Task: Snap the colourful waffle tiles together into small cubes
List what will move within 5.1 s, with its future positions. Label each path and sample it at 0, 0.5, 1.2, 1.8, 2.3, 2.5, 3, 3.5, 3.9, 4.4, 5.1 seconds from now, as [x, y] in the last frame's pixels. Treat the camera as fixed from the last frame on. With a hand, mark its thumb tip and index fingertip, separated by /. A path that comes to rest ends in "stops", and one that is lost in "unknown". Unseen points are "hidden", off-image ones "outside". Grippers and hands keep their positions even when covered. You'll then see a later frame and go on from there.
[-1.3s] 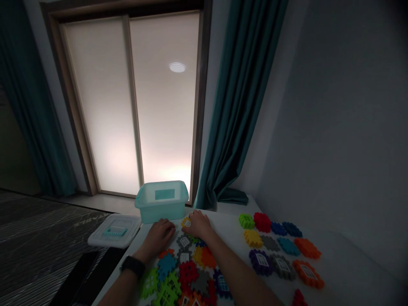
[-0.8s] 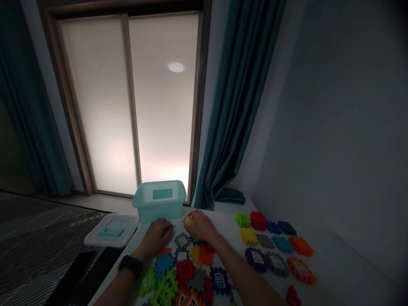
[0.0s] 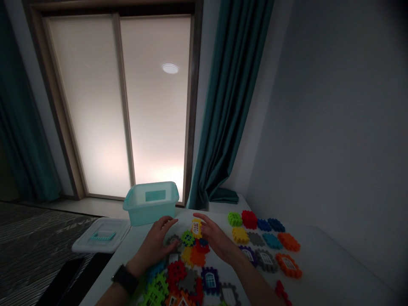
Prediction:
yellow waffle tile with white window: [197, 228] [188, 238] [188, 238] [189, 237] [190, 244] [191, 241] [181, 234] [182, 246] [182, 244] [185, 234] [190, 239]
left hand: [175, 241]/[178, 223] [184, 248]/[185, 229] [185, 248]/[183, 233] [181, 245]/[183, 234] [179, 249]/[187, 237] [179, 243]/[185, 236] [178, 227]/[178, 233] [181, 235]/[179, 242] [181, 235]/[181, 236] [180, 243]/[181, 227] [182, 248]/[185, 230]
right hand: [200, 228]/[193, 217] [192, 237]/[185, 226] [195, 249]/[189, 229] [195, 250]/[192, 231] [198, 254]/[189, 234] [197, 251]/[192, 234] [192, 248]/[190, 237] [193, 248]/[186, 241] [192, 248]/[188, 244] [196, 242]/[192, 236] [193, 232]/[190, 234]

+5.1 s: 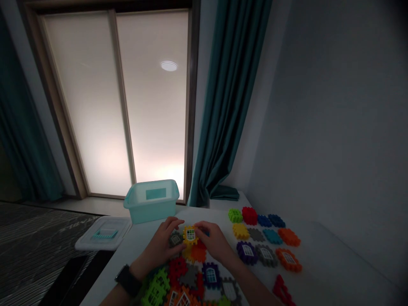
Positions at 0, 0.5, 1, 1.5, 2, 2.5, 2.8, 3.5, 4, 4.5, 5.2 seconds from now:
yellow waffle tile with white window: [190, 235] [188, 234] [190, 236] [187, 234] [186, 232] [199, 235] [215, 237] [282, 248] [321, 261] [316, 267] [317, 267]
left hand: [183, 244]/[186, 227] [183, 244]/[185, 227] [184, 246]/[186, 229] [182, 238]/[185, 233] [184, 242]/[181, 227] [196, 244]/[191, 231] [212, 249]/[207, 234] [254, 256]/[261, 248] [291, 274]/[300, 265] unknown
right hand: [193, 228]/[191, 231] [198, 223]/[194, 226] [193, 231]/[192, 235] [194, 234]/[188, 235] [195, 243]/[188, 230] [202, 244]/[198, 232] [219, 248]/[213, 236] [283, 260]/[275, 245] [323, 273]/[312, 261] [319, 278]/[309, 268] [319, 272]/[309, 263]

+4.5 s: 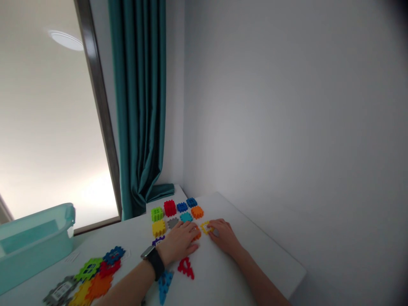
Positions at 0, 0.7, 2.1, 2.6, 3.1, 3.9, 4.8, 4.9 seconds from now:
yellow waffle tile with white window: [207, 228] [206, 228] [195, 234] stops
blue waffle tile with cross window: [114, 256] [114, 256] [111, 256] [111, 254] [96, 288] [103, 278] [94, 280] [94, 280]
right hand: [212, 233]/[207, 230] [211, 229]/[207, 226] [111, 259]/[113, 256] [113, 262]/[112, 250] [109, 299]/[85, 283] [113, 272]/[112, 271] [112, 284]/[96, 279] [112, 283]/[96, 279]

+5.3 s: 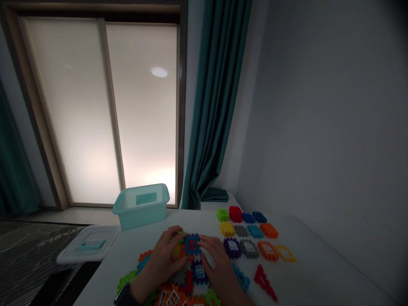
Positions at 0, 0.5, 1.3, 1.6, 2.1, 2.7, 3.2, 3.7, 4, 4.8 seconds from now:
blue waffle tile with cross window: [193, 245] [192, 245] [198, 252] [198, 249] [199, 266] [200, 252] [193, 251] [194, 247] stops
left hand: [182, 256]/[187, 236] [182, 257]/[187, 237] [188, 263]/[193, 241] [186, 253]/[190, 245] [181, 254]/[188, 251] [184, 255]/[192, 242] [186, 250]/[188, 246] [187, 259]/[189, 238] [187, 256]/[188, 238] [186, 241]/[186, 258]
right hand: [204, 255]/[196, 246] [205, 255]/[196, 248] [205, 244]/[201, 247] [206, 244]/[203, 241] [205, 262]/[201, 261] [206, 265]/[201, 254] [196, 257]/[197, 262] [199, 251]/[198, 253] [204, 257]/[197, 244] [201, 241]/[198, 244]

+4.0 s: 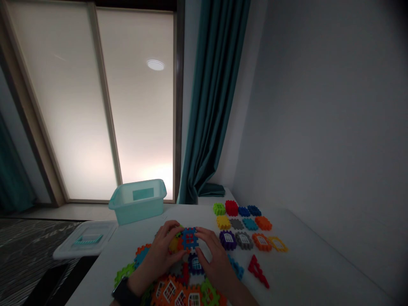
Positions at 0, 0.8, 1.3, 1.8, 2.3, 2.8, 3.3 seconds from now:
blue waffle tile with cross window: [190, 238] [189, 240] [189, 240] [190, 240] [198, 232] [222, 223] [249, 214]
left hand: [183, 249]/[185, 231] [183, 234]/[183, 251] [183, 246]/[184, 244] [179, 252]/[184, 232] [188, 244]/[191, 231] [215, 233]/[216, 222] [244, 225]/[242, 214]
right hand: [200, 249]/[193, 237] [197, 234]/[194, 237] [200, 243]/[192, 242] [198, 251]/[192, 241] [205, 242]/[200, 235] [230, 232]/[224, 225] [258, 221]/[249, 217]

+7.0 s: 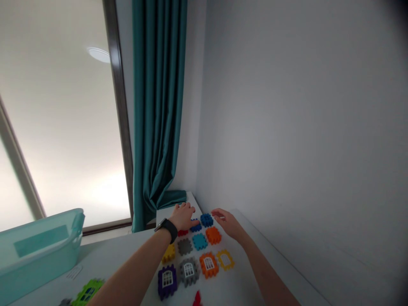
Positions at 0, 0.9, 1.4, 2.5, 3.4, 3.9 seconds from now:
pile of colourful waffle tiles: [86, 297] [86, 297] [86, 297] outside outside outside
left hand: [198, 223]/[195, 215] [133, 241]/[135, 231] [80, 291]/[92, 269] outside outside outside
right hand: [215, 217]/[210, 215] [168, 225]/[163, 222] [117, 257]/[114, 254] outside outside outside

